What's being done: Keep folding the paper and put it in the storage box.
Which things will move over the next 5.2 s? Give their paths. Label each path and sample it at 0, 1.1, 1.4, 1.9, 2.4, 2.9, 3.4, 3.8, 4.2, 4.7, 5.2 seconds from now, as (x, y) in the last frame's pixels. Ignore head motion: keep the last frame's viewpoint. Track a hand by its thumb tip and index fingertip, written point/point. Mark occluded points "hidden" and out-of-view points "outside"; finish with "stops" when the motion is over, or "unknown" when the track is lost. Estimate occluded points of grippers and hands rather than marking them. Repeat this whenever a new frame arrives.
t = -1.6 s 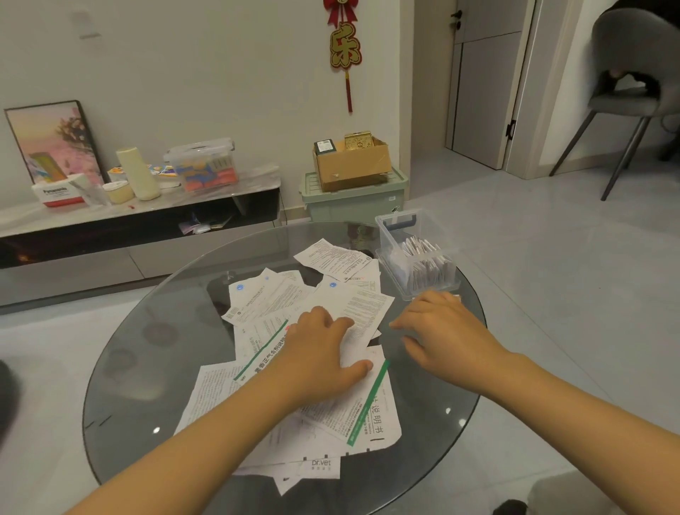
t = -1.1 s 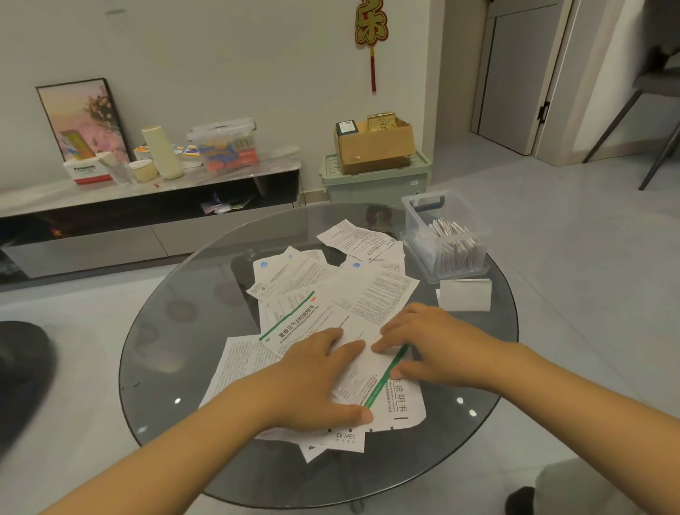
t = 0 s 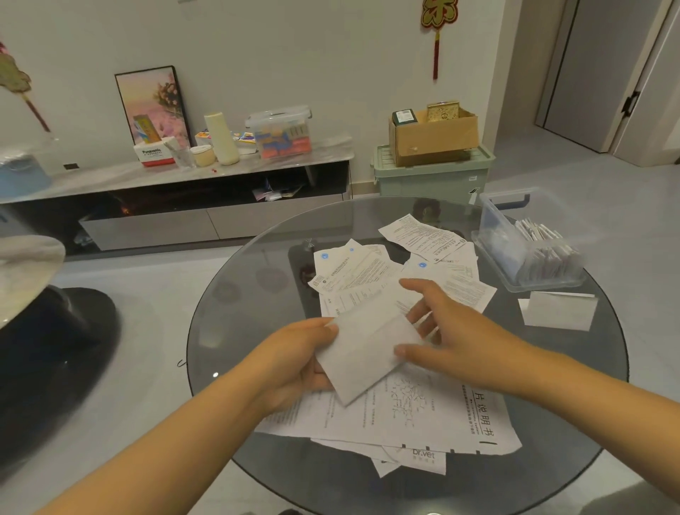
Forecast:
green-striped paper leaflet: (369, 345) (382, 368) (376, 369) (380, 389) (402, 392) (400, 379) (407, 356) (409, 365) (419, 358) (507, 312) (542, 307)
left hand: (336, 331)/(357, 327) (365, 360)/(378, 350) (364, 371)/(374, 342) (380, 391)/(376, 365) (388, 383)/(383, 389) (372, 379)/(386, 387) (403, 366)/(382, 370) (408, 382)/(401, 367) (409, 352)/(410, 355) (483, 318)/(484, 304) (505, 320)/(520, 312)
right hand: (390, 348)/(387, 282) (384, 360)/(407, 360) (385, 363)/(369, 331) (384, 390)/(376, 361) (397, 417)/(380, 362) (409, 389)/(417, 395) (408, 367)/(425, 375) (409, 364)/(394, 340) (418, 360)/(408, 351) (511, 314)/(505, 312) (543, 322)/(530, 311)

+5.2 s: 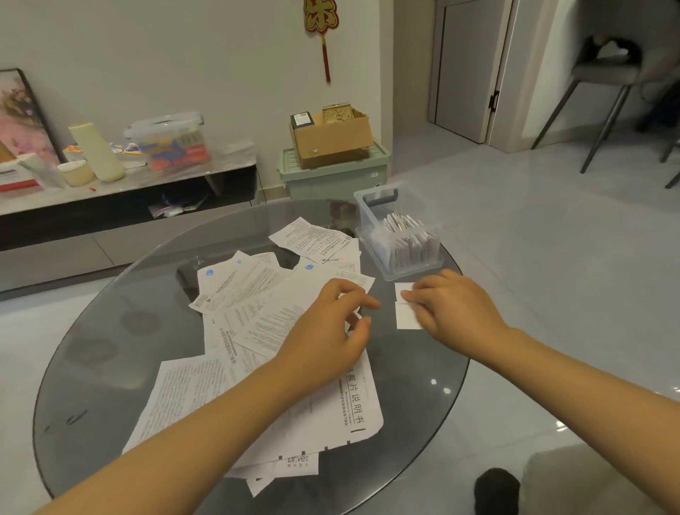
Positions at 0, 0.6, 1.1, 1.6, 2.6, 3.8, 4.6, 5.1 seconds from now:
green-striped paper leaflet: (406, 292) (400, 289) (396, 269) stops
printed leaflet with blue dot: (313, 289) (313, 289) (316, 309) (314, 316) (312, 347) (324, 347) (304, 338) (312, 345)
left hand: (370, 311)/(384, 301) (348, 311)/(357, 298) (338, 358)/(302, 299) (322, 377)/(320, 317) (300, 356)/(292, 297) (322, 358)/(335, 354) (283, 351)/(298, 319) (288, 362)/(309, 336)
right hand: (413, 305)/(403, 297) (409, 310)/(403, 296) (345, 325)/(339, 310) (313, 338)/(307, 319) (338, 337)/(330, 294) (337, 344)/(319, 336) (318, 357)/(297, 332) (308, 383)/(306, 343)

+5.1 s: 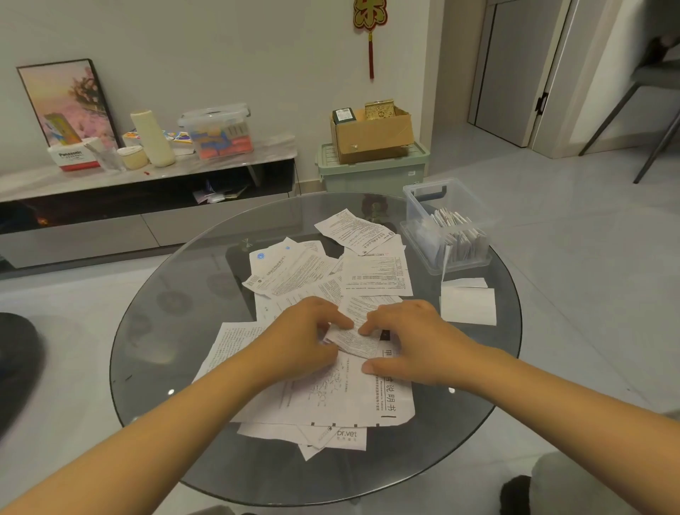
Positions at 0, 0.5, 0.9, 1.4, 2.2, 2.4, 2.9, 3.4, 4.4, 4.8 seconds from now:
printed leaflet with blue dot: (359, 328) (365, 327) (365, 320) (388, 326) (470, 299) (466, 301) (467, 316) (467, 320) (476, 278) (472, 294)
folded blank white paper: (469, 304) (469, 304) (469, 304) (469, 304) (469, 304) (469, 304) (469, 304) (465, 288) (461, 299) (459, 309)
left hand: (336, 342)/(357, 319) (363, 326)/(357, 321) (361, 335)/(354, 307) (380, 326)/(371, 317) (460, 301)/(438, 257) (470, 303)/(467, 268) (472, 324)/(469, 286) (452, 308)/(458, 294) (458, 281)/(464, 292) (439, 293)/(458, 295)
right hand: (356, 362)/(353, 326) (377, 311)/(373, 309) (372, 321)/(366, 292) (395, 310)/(391, 300) (481, 293)/(480, 268) (474, 302)/(478, 278) (470, 323)/(480, 297) (471, 327)/(479, 306) (475, 280)/(490, 271) (469, 297)/(481, 283)

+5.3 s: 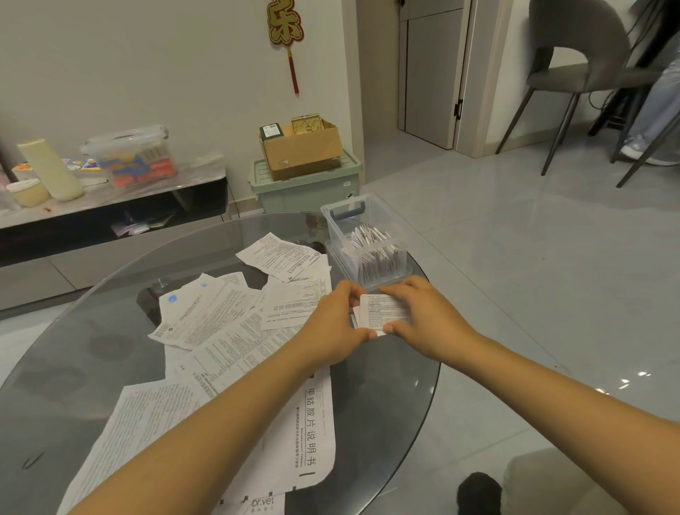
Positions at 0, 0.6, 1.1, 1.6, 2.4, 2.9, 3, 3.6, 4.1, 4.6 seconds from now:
printed leaflet with blue dot: (381, 312) (381, 311) (378, 313) (346, 284) (380, 202) (392, 209) (390, 213) (379, 239) hidden hidden
left hand: (378, 329)/(368, 292) (369, 308)/(383, 293) (365, 317)/(378, 289) (344, 296)/(336, 266) (373, 226)/(378, 245) (379, 225)/(391, 244) (377, 227)/(383, 248) (362, 214)/(367, 223) (375, 211)/(373, 238) (383, 211)/(383, 236)
right hand: (380, 321)/(377, 278) (381, 313)/(382, 300) (380, 312)/(380, 300) (360, 300)/(350, 286) (393, 203)/(388, 201) (397, 207)/(392, 207) (393, 210)/(389, 205) (393, 226)/(385, 232) (388, 247)/(380, 222) (390, 249)/(387, 235)

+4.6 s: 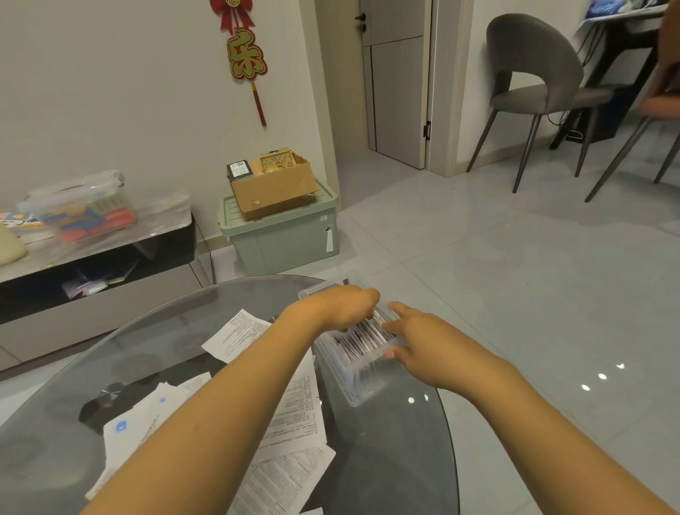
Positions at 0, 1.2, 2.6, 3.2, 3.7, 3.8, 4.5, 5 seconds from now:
printed leaflet with barcode: (292, 414) (266, 434) (262, 490) (299, 507) outside outside (298, 513) outside
left hand: (370, 295)/(372, 320) (251, 490)/(237, 422) outside/(267, 500) outside/(262, 454) outside/(270, 466) outside/(288, 490) outside/(284, 494) outside/(277, 510)
right hand: (383, 346)/(377, 320) (290, 476)/(256, 431) (287, 486)/(280, 499) outside/(276, 464) outside outside (315, 506)/(307, 486) outside/(310, 494)

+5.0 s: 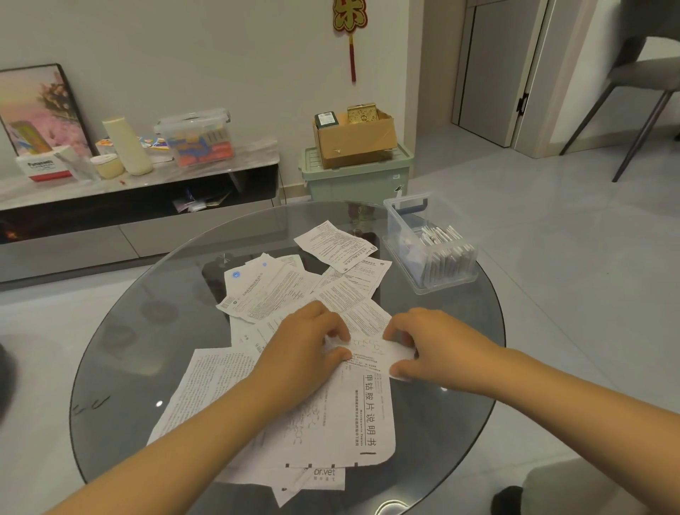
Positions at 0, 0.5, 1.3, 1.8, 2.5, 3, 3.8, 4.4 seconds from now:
printed leaflet with barcode: (372, 354) (383, 390) (382, 392) (373, 360) (363, 354) (383, 307) (470, 198) (461, 212)
left hand: (353, 347)/(353, 335) (372, 391)/(382, 366) (389, 423)/(389, 384) (372, 365)/(372, 365) (365, 358)/(368, 319) (366, 295)/(370, 285) (456, 227)/(455, 232) (477, 235)/(471, 237)
right hand: (383, 364)/(378, 335) (392, 412)/(369, 376) (388, 389)/(384, 387) (381, 363)/(373, 351) (366, 355)/(364, 322) (389, 298)/(396, 306) (486, 192)/(484, 201) (472, 204)/(471, 211)

